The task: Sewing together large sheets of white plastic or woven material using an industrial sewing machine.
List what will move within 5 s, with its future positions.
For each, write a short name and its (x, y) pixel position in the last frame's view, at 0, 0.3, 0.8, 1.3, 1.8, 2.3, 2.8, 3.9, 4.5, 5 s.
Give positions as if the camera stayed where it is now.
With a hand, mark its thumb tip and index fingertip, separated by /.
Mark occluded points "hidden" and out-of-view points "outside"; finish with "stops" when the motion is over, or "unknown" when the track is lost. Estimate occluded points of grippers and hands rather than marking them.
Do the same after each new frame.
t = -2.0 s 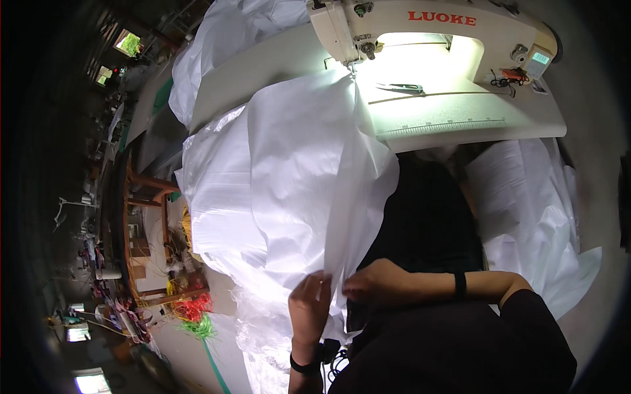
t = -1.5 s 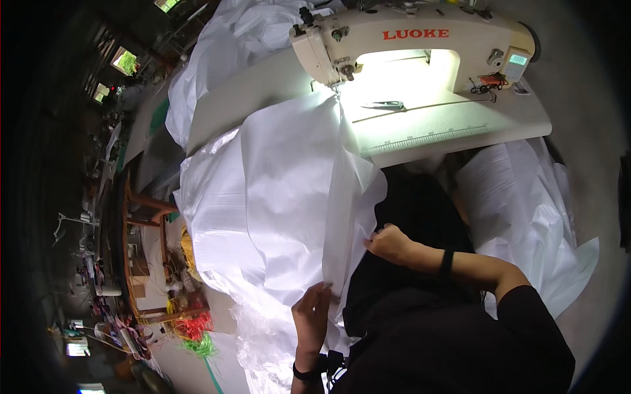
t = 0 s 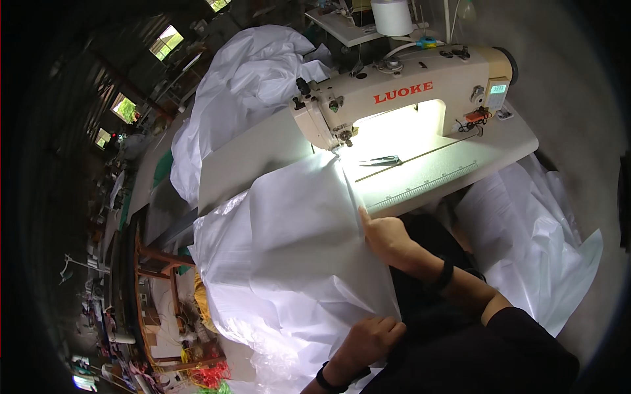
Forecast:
large white plastic sheet: (291, 256) (284, 247) (273, 226) (289, 236) (298, 243) (295, 252) (298, 275) (289, 281) (287, 253) (278, 231)
left hand: (393, 333)/(393, 331) (367, 292)/(368, 293) (352, 228)/(352, 223) (377, 311)/(355, 277) (299, 312)/(299, 312) (345, 349)/(334, 347) (357, 353)/(357, 346) (364, 369)/(365, 361) (394, 366)/(402, 356) (388, 309)/(393, 302)
right hand: (371, 231)/(367, 204) (369, 230)/(364, 208) (346, 191)/(347, 181) (380, 279)/(382, 271) (408, 262)/(405, 250) (381, 331)/(381, 330) (367, 377)/(359, 373) (381, 389)/(367, 389) (364, 212)/(363, 196) (365, 206)/(353, 184)

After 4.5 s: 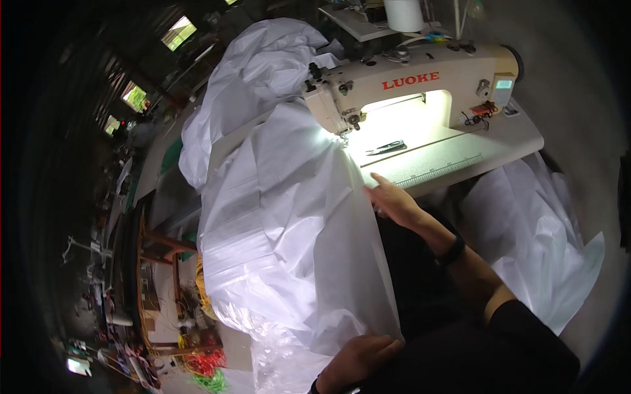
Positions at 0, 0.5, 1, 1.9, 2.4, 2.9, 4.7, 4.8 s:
large white plastic sheet: (291, 231) (284, 211) (296, 219) (287, 195) (286, 195) (284, 188) (290, 225) (290, 224)
left hand: (392, 354)/(401, 343) (389, 293)/(394, 286) (337, 305)/(328, 299) (240, 259)/(243, 261) (250, 215)/(251, 219) (244, 186)/(242, 189) (260, 249)/(259, 242) (257, 249)/(256, 243)
right hand: (370, 197)/(369, 183) (371, 193)/(360, 171) (410, 257)/(398, 228) (374, 215)/(367, 192) (372, 188)/(366, 179) (365, 186)/(363, 176) (424, 266)/(416, 267) (422, 267)/(413, 266)

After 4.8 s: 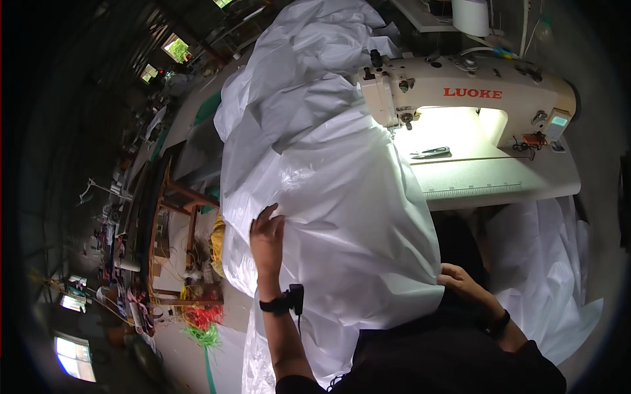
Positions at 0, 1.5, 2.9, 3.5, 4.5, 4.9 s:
large white plastic sheet: (320, 207) (317, 216) (323, 206) (317, 203) (301, 205) (299, 203)
left hand: (282, 225)/(282, 219) (253, 265)/(244, 261) (408, 258)/(405, 246) (399, 266)/(401, 265) (245, 190)/(242, 179) (222, 152)/(224, 147)
right hand: (437, 278)/(428, 275) (436, 304)/(435, 304) (419, 274)/(416, 280) (383, 264)/(384, 265) (414, 242)/(413, 247) (409, 242)/(410, 247)

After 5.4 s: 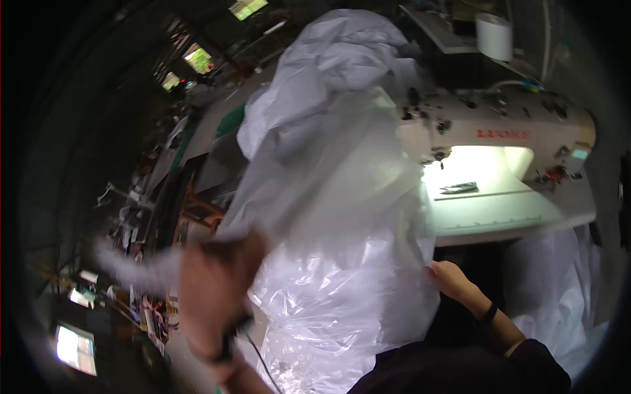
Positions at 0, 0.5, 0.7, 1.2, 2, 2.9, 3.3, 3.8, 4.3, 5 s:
large white plastic sheet: (335, 222) (350, 234) (357, 234) (363, 253) (356, 251) (352, 252) (351, 248) (349, 247) (348, 244) (349, 238)
left hand: (261, 246)/(260, 241) (403, 361)/(408, 357) (419, 355)/(428, 348) (361, 251)/(357, 235) (430, 219)/(431, 198) (425, 214)/(427, 198) (424, 203)/(425, 190) (420, 201)/(425, 190) (415, 202)/(422, 191) (414, 197)/(418, 188)
right hand: (427, 272)/(430, 273) (425, 300)/(433, 295) (429, 295)/(441, 295) (450, 299)/(452, 307) (428, 318)/(423, 307) (441, 236)/(441, 220) (434, 205)/(441, 204) (432, 206)/(432, 202) (422, 196)/(427, 188) (423, 209)/(425, 199)

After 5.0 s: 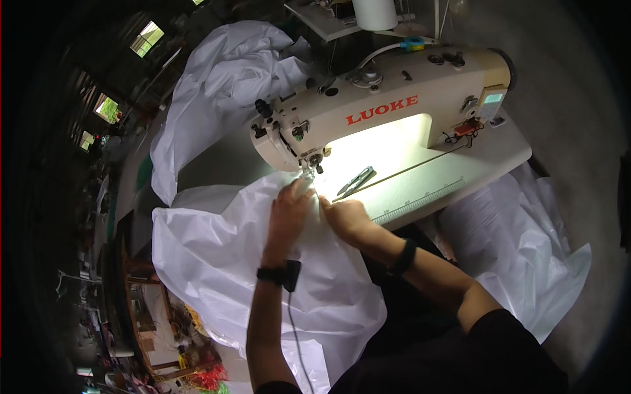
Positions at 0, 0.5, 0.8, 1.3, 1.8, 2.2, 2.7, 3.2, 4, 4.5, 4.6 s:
large white plastic sheet: (261, 266) (269, 270) (272, 272) (271, 280) (273, 282) (272, 287) (270, 295) (267, 286) (269, 288) (263, 274) (263, 274)
left hand: (311, 205)/(313, 193) (375, 330)/(345, 303) (340, 331)/(337, 322) (314, 340)/(314, 336) (351, 349)/(349, 343) (338, 353)/(335, 350) (360, 358)/(361, 354) (379, 352)/(375, 346) (369, 336)/(366, 334) (380, 334)/(379, 333) (375, 334)/(372, 333)
right hand: (327, 213)/(327, 200) (371, 317)/(370, 307) (390, 299)/(391, 289) (352, 320)/(353, 317) (378, 365)/(375, 361) (375, 345)/(369, 335) (376, 374)/(384, 369) (354, 262)/(347, 256) (391, 319)/(388, 310) (353, 253)/(352, 226) (356, 255)/(349, 230)

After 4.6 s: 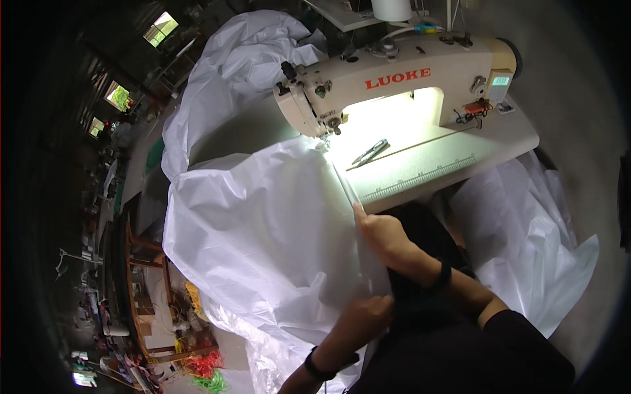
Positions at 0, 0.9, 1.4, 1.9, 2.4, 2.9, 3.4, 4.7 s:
large white plastic sheet: (271, 241) (278, 214) (277, 223) (283, 231) (285, 236) (282, 238) (291, 240) (287, 251)
left hand: (384, 311)/(382, 309) (271, 167)/(261, 150) (265, 258)/(244, 238) (367, 301)/(349, 265) (286, 299)/(287, 304) (328, 324)/(300, 303) (327, 331)/(327, 320) (327, 346)/(320, 343)
right hand: (367, 228)/(361, 202) (345, 180)/(339, 162) (372, 290)/(366, 282) (408, 278)/(408, 273) (366, 291)/(358, 265) (354, 317)/(356, 318) (389, 340)/(395, 334) (407, 297)/(414, 284)

